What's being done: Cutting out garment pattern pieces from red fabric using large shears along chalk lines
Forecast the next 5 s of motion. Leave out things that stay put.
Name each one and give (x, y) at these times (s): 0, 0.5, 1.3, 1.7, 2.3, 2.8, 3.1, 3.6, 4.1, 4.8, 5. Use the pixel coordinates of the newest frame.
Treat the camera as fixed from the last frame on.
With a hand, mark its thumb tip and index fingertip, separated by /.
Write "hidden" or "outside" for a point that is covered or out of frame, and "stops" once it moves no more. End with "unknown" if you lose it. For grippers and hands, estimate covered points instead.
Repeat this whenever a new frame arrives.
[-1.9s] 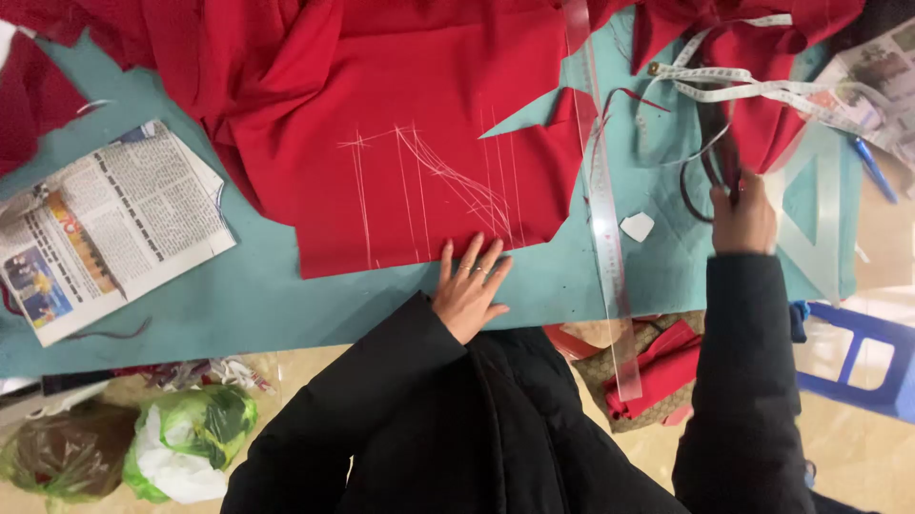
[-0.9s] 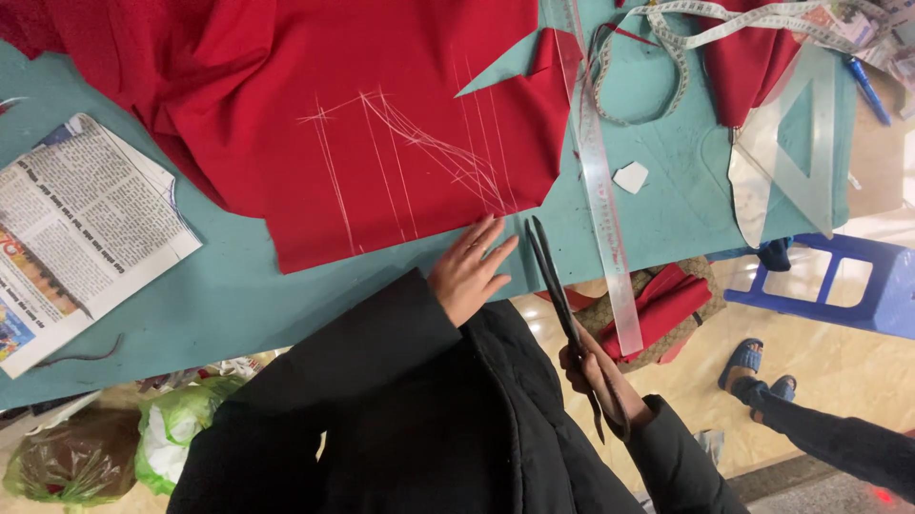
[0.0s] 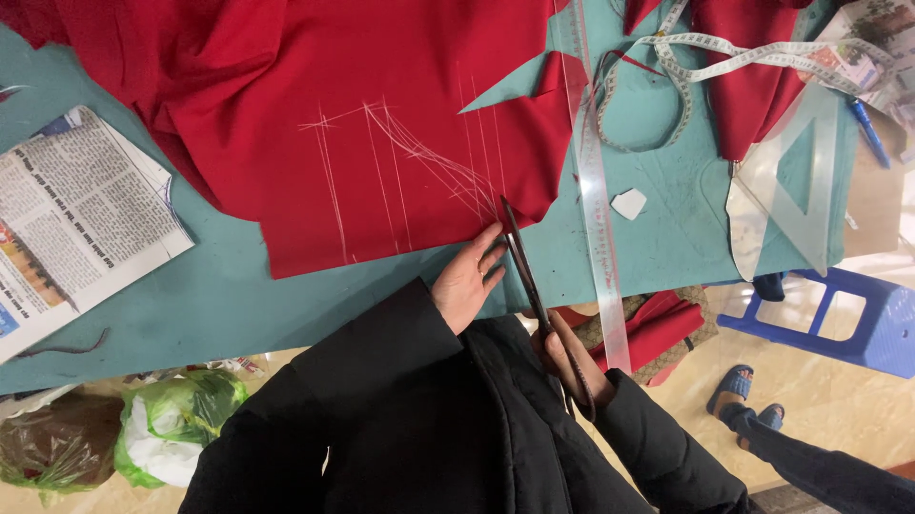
large black tailor's shears: (540, 308) (537, 310) (546, 304) (549, 285) (554, 271) (553, 248) (547, 229) (543, 212) (535, 200) (519, 184) (510, 179)
right hand: (551, 333)/(524, 316) (545, 331)/(516, 322) (554, 316)/(536, 329) (558, 300)/(539, 309) (567, 277)/(554, 298) (563, 256)/(553, 275) (559, 240)/(544, 251) (552, 223)/(538, 231) (544, 207)/(547, 223) (517, 198)/(531, 207) (502, 195)/(525, 207)

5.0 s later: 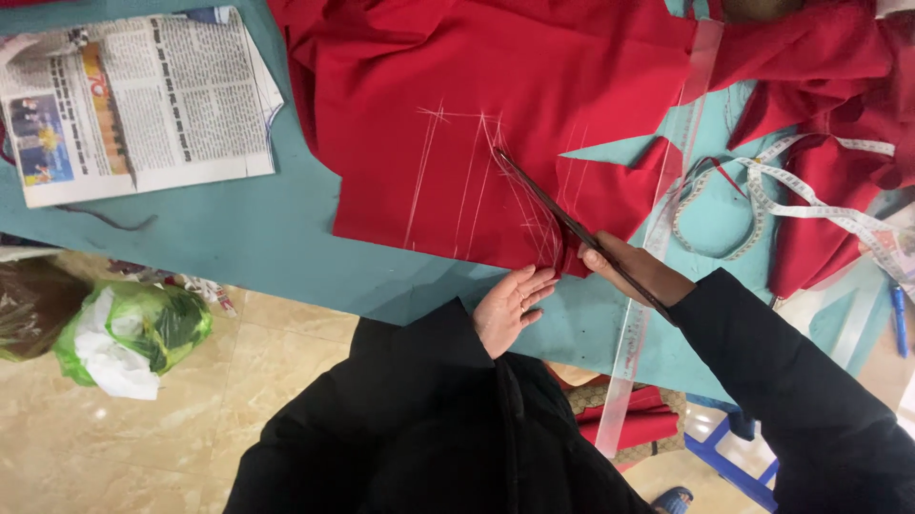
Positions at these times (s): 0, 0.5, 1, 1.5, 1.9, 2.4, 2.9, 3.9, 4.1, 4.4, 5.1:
large black tailor's shears: (580, 233) (567, 235) (556, 233) (540, 229) (524, 223) (514, 215) (515, 214) (579, 101) (580, 93) stops
left hand: (531, 267)/(555, 269) (530, 266)/(554, 270) (532, 269)/(553, 273) (530, 279)/(547, 277) (491, 288)/(501, 261) (453, 250)/(459, 204) (452, 252)/(461, 203) (496, 221)/(492, 159) (512, 223)/(493, 160) stops
right hand: (570, 244)/(581, 263) (569, 249)/(578, 271) (553, 240)/(561, 264) (534, 237)/(541, 263) (528, 231)/(528, 264) (514, 223)/(507, 255) (511, 224)/(504, 255) (601, 125)/(564, 111) (600, 115)/(561, 103) (601, 108)/(559, 110) (603, 108)/(572, 110)

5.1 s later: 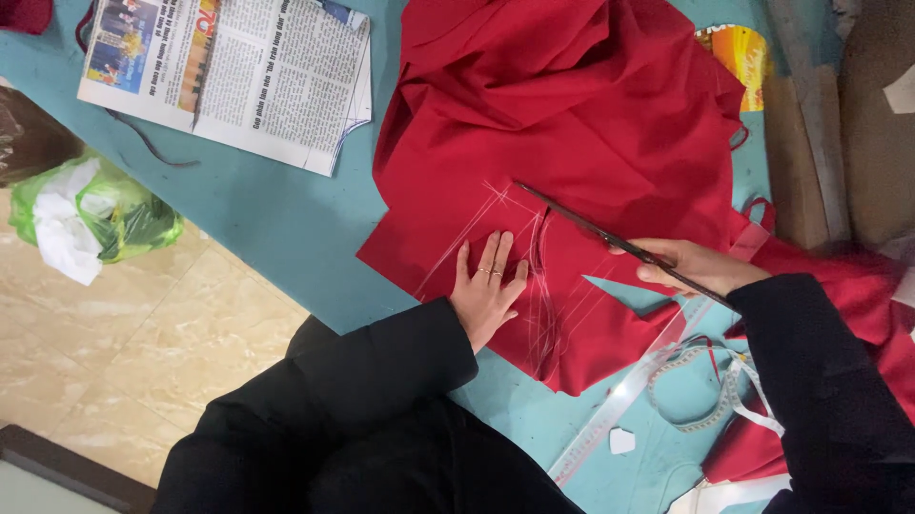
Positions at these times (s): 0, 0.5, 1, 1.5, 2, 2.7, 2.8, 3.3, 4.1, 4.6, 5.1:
large black tailor's shears: (620, 244) (620, 250) (598, 251) (592, 254) (599, 350) (336, 427) (329, 418) (339, 358) (351, 349) (348, 348) (371, 320)
left hand: (512, 316)/(523, 264) (515, 315)/(524, 263) (513, 312)/(527, 265) (513, 312)/(526, 264) (493, 313)/(503, 264) (336, 301)/(365, 285) (325, 311)/(365, 297) (332, 314)/(377, 286) stops
right hand: (636, 274)/(608, 255) (639, 279)/(605, 263) (611, 273)/(593, 261) (600, 270)/(600, 289) (603, 381)/(579, 359) (318, 474)/(338, 424) (305, 462)/(335, 410) (310, 361)/(351, 330) (323, 369)/(339, 348) (332, 364)/(326, 350) (347, 337)/(337, 332)

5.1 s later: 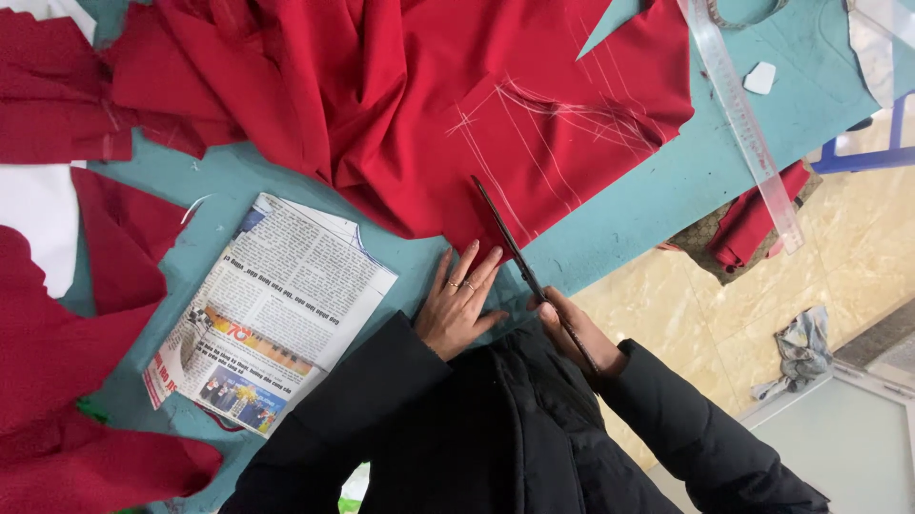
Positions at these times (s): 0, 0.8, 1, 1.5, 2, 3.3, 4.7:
large black tailor's shears: (530, 280) (513, 251) (510, 244) (502, 229) (500, 223) (756, 99) (773, 44)
chalk-marked red fabric sleeve piece: (552, 158) (552, 158) (552, 158) (552, 158) (552, 158) (549, 153) (573, 207)
left hand: (509, 311)/(501, 259) (508, 311)/(498, 265) (506, 310)/(497, 266) (506, 307)/(498, 265) (507, 307)/(499, 263) (562, 190)/(569, 183) (490, 168)/(478, 167)
right hand: (539, 306)/(529, 313) (520, 271)/(518, 291) (518, 264)/(516, 284) (506, 246)/(509, 267) (500, 243)/(507, 265) (736, 139)/(764, 113) (604, 204)/(615, 171)

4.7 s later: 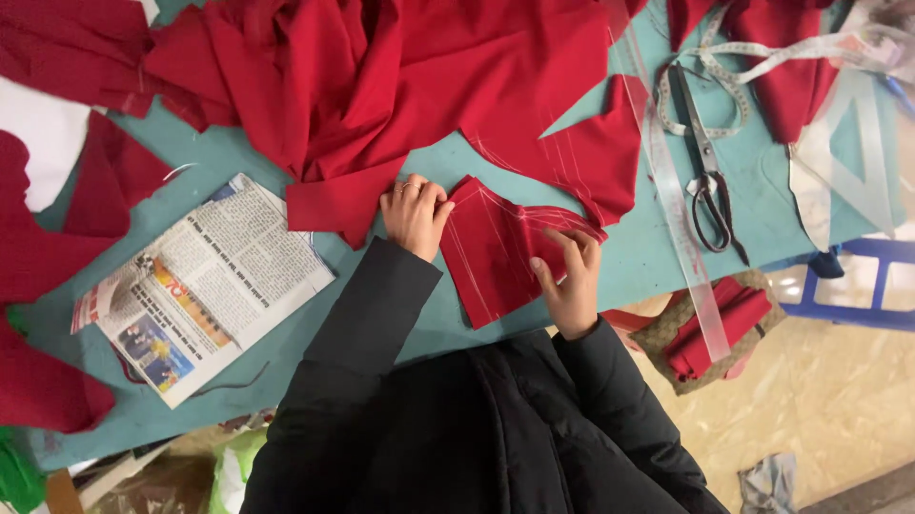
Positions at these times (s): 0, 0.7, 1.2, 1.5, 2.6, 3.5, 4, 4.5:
chalk-marked red fabric sleeve piece: (508, 254) (515, 253) (517, 264) (507, 250) (463, 232) (468, 261) (443, 230) (471, 181)
left hand: (451, 206)/(439, 202) (462, 204)/(452, 199) (540, 297)/(535, 286) (360, 197)/(371, 188) (350, 286)/(318, 268) (350, 324)/(324, 303) (294, 248)/(286, 232) (470, 322)/(471, 295)
right hand: (532, 257)/(548, 230) (526, 272)/(537, 252) (534, 319)/(557, 280) (615, 231)/(620, 219) (589, 257)/(610, 242) (594, 280)/(609, 258) (589, 169)/(594, 135) unknown

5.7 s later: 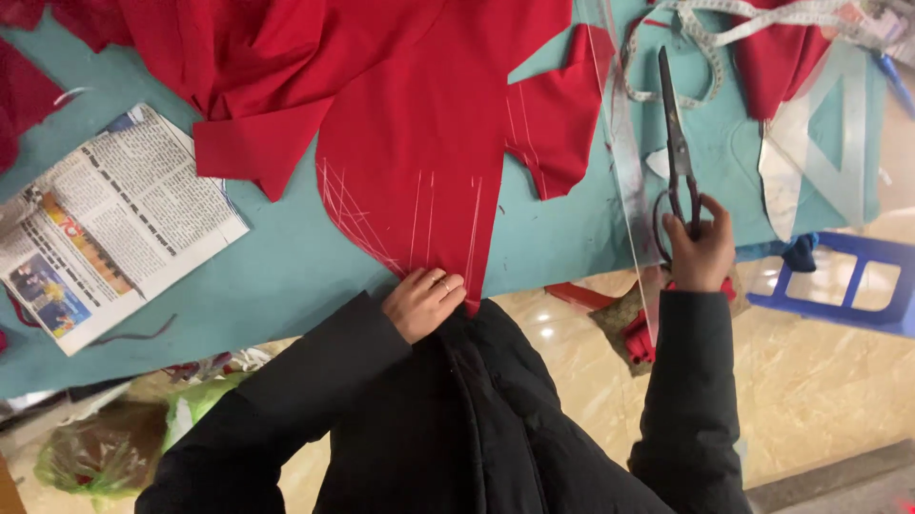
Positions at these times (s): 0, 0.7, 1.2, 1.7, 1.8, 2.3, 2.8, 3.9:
large black tailor's shears: (679, 164) (506, 379) (484, 382) (477, 349) (476, 347) (478, 346) (481, 345) (485, 328)
chalk-marked red fabric sleeve piece: (422, 157) (429, 191) (427, 193) stops
left hand: (465, 296)/(460, 294) (474, 303)/(463, 304) stops
right hand: (666, 219)/(702, 200) (518, 414)/(493, 364) (491, 422)/(486, 368) (473, 389)/(477, 340) (473, 386)/(477, 340) (472, 384)/(476, 344) (478, 384)/(473, 346) (485, 358)/(473, 321)

